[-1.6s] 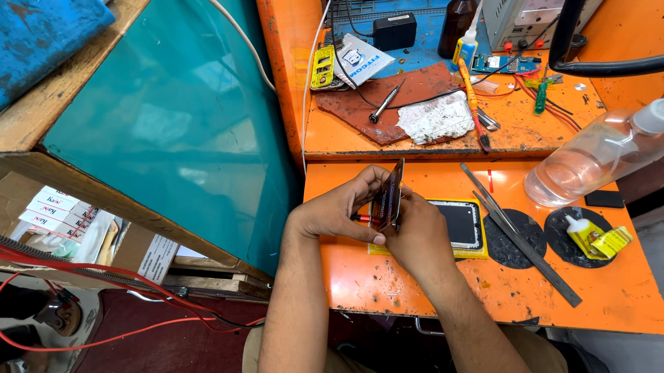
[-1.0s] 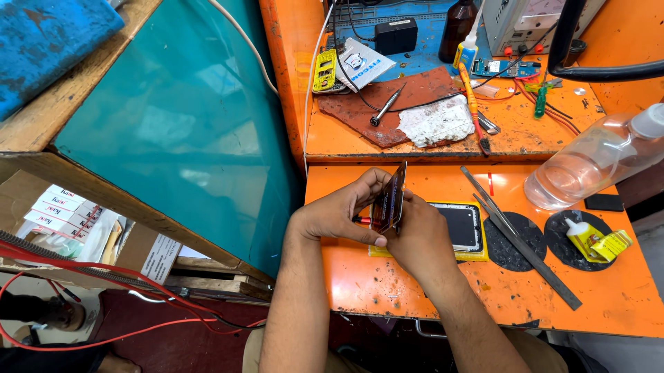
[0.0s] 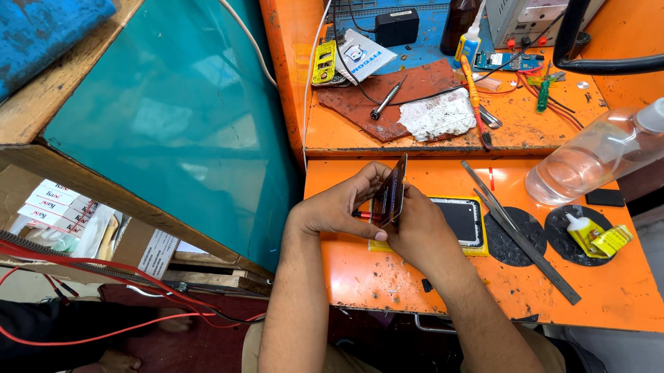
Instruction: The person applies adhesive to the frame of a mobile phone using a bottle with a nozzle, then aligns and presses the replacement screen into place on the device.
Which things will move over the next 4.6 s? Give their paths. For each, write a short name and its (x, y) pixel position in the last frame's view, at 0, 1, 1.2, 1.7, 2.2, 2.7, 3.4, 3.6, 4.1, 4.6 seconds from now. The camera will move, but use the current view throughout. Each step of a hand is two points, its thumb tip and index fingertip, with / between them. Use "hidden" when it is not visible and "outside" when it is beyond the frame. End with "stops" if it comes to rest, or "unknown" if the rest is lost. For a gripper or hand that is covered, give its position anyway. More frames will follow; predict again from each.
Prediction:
right hand: (381, 225)/(387, 203) (388, 226)/(387, 207) (389, 228)/(387, 219) (390, 233)/(389, 223) (391, 233)/(386, 223) (392, 235)/(393, 229) (391, 234)/(391, 229) (389, 237)/(393, 235) (389, 237)/(393, 233) (389, 229)/(392, 227)

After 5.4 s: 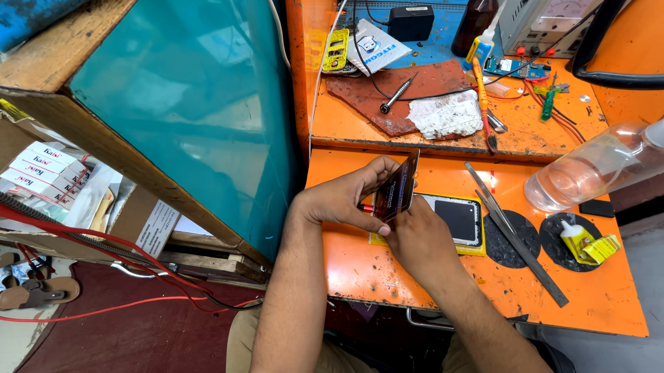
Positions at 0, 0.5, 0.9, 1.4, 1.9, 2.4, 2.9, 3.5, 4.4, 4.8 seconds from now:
black replacement phone screen: (396, 189) (396, 186) (394, 187) (398, 191) (403, 197) (401, 194) (400, 196) (400, 196) (409, 204) (413, 205)
yellow glue tube with white nozzle: (587, 246) (587, 246) (587, 246) (587, 246) (564, 250) (598, 249) (527, 229) (541, 229) (491, 237) (498, 231)
open phone frame: (452, 218) (452, 218) (452, 218) (452, 218) (452, 218) (452, 218) (452, 218) (452, 218) (452, 218) (468, 228)
flat yellow box: (465, 250) (465, 250) (465, 250) (465, 250) (465, 250) (465, 250) (465, 250) (465, 250) (465, 250) (477, 257)
left hand: (386, 235)/(406, 180) (388, 234)/(409, 178) (383, 238)/(405, 184) (384, 237)/(408, 182) (388, 242)/(407, 178) (391, 242)/(409, 182) (389, 243)/(409, 184) (391, 243)/(410, 184) (402, 255)/(418, 193) (414, 255)/(420, 195)
right hand: (389, 233)/(396, 220) (405, 209)/(410, 199) (510, 318)/(516, 309) (654, 255)/outside (576, 248)/(604, 255) (592, 245)/(607, 237) (525, 242)/(544, 243) (532, 246)/(531, 244) (496, 240)/(494, 218) (506, 232)/(496, 215)

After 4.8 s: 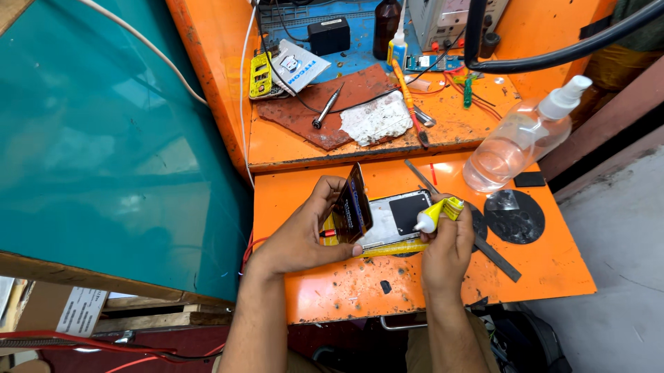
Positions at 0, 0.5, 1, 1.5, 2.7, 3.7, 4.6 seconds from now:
black replacement phone screen: (352, 206) (336, 202) (329, 211) stops
yellow glue tube with white nozzle: (439, 213) (426, 207) (369, 212) (354, 213) stops
open phone frame: (387, 221) (381, 216) (385, 205) (380, 206) (362, 198) stops
flat yellow box: (392, 248) (385, 244) (391, 239) (377, 241) (363, 232) stops
left hand: (360, 254)/(356, 195) (350, 249)/(340, 191) (347, 250)/(337, 196) stops
right hand: (446, 213)/(434, 199) (445, 208)/(425, 192) (368, 223)/(372, 200) (355, 221)/(358, 203) stops

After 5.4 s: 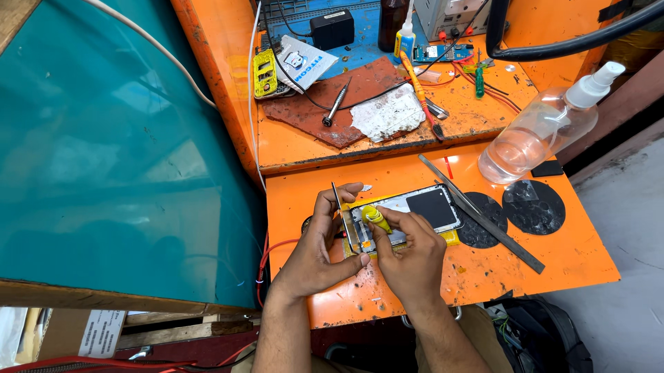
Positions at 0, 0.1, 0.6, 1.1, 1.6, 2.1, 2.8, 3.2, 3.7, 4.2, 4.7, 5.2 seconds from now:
yellow glue tube with white nozzle: (375, 218) (377, 218) (379, 217) (380, 218) (386, 217) (385, 217) (398, 214) (390, 216) (396, 216) stops
right hand: (377, 226)/(379, 209) (378, 226)/(381, 209) (378, 226)/(382, 209) (381, 225)/(385, 209) (385, 223)/(391, 209) (383, 223)/(390, 210) (395, 219)/(402, 207) (390, 222)/(396, 211) (394, 220)/(402, 208) (397, 220)/(405, 207) stops

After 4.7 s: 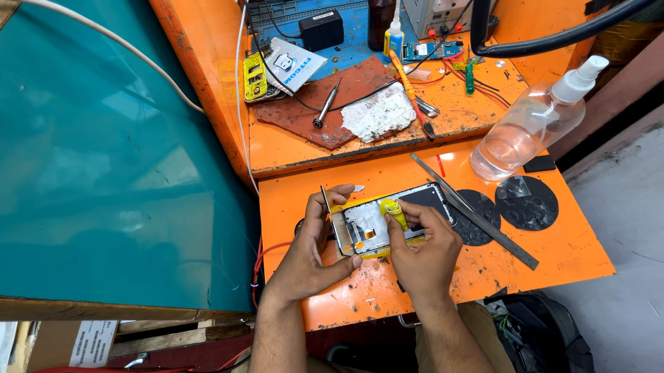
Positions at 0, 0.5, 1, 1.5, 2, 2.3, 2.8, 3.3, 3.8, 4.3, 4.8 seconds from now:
yellow glue tube with white nozzle: (392, 211) (393, 211) (399, 210) (394, 210) (399, 209) (396, 210) (405, 207) (400, 209) (411, 207) (407, 208) (418, 206)
right hand: (391, 217)/(398, 203) (392, 217)/(400, 203) (396, 216)/(404, 203) (394, 216)/(400, 202) (398, 215)/(404, 202) (395, 216)/(402, 204) (403, 213)/(412, 201) (399, 215)/(407, 202) (408, 213)/(417, 201) (407, 213)/(415, 201) (414, 212)/(424, 200)

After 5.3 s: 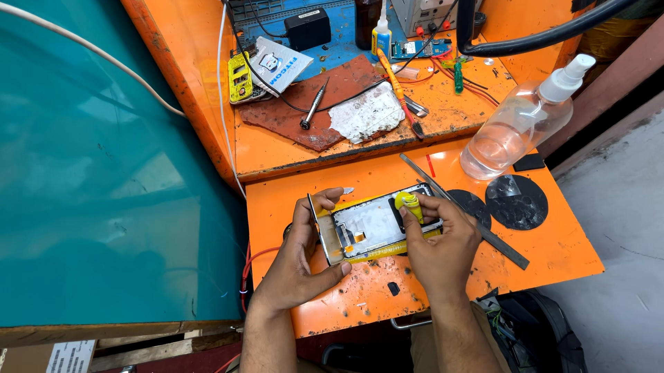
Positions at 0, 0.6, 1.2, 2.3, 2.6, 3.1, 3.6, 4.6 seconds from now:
yellow glue tube with white nozzle: (409, 205) (413, 204) (421, 202) (423, 200) (418, 202) (421, 200) (423, 200) (431, 198)
right hand: (404, 212)/(415, 200) (409, 210)/(420, 197) (416, 207)/(427, 194) (417, 205)/(429, 195) (414, 207)/(424, 196) (415, 205)/(426, 194) (419, 204)/(429, 193) (425, 202)/(436, 192)

